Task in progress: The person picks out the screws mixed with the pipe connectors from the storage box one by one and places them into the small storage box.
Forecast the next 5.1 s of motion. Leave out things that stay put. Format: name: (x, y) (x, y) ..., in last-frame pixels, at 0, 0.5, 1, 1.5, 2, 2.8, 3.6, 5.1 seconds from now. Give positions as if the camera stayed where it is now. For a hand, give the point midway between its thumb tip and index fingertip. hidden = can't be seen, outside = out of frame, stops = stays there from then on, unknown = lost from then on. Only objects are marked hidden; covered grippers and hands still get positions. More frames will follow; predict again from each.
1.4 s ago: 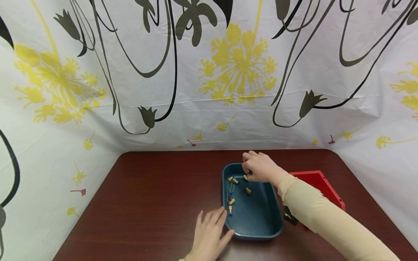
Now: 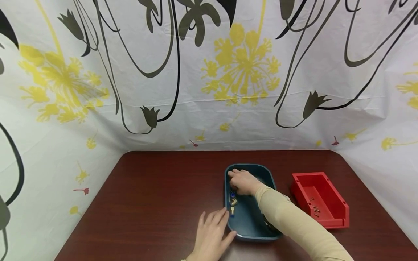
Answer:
right hand: (240, 191) (240, 192) (240, 194) (240, 194) (240, 191) (245, 185) (253, 182) (281, 182)

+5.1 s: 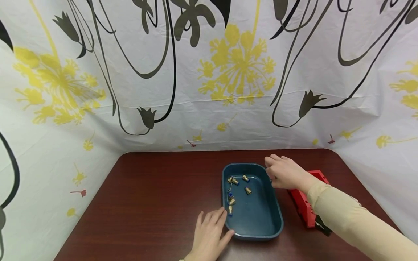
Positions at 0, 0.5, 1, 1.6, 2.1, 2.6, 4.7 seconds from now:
right hand: (278, 181) (291, 180) (303, 182) (312, 188) (314, 193) (314, 198) (317, 186)

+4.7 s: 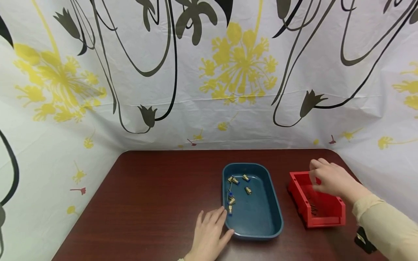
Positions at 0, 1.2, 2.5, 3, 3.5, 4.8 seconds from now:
right hand: (318, 186) (260, 178) (237, 185) (236, 188) (235, 190) (238, 193)

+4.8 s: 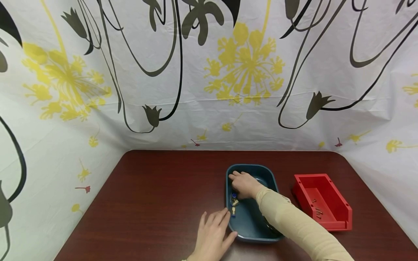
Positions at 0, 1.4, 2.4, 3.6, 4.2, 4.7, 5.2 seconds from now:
right hand: (242, 194) (245, 188) (268, 182) (308, 182) (320, 188) (320, 196) (319, 199)

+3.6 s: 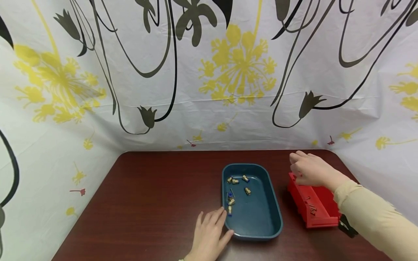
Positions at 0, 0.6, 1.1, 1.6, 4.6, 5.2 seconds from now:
right hand: (302, 179) (313, 185) (313, 193) (313, 196) (279, 177) (252, 183)

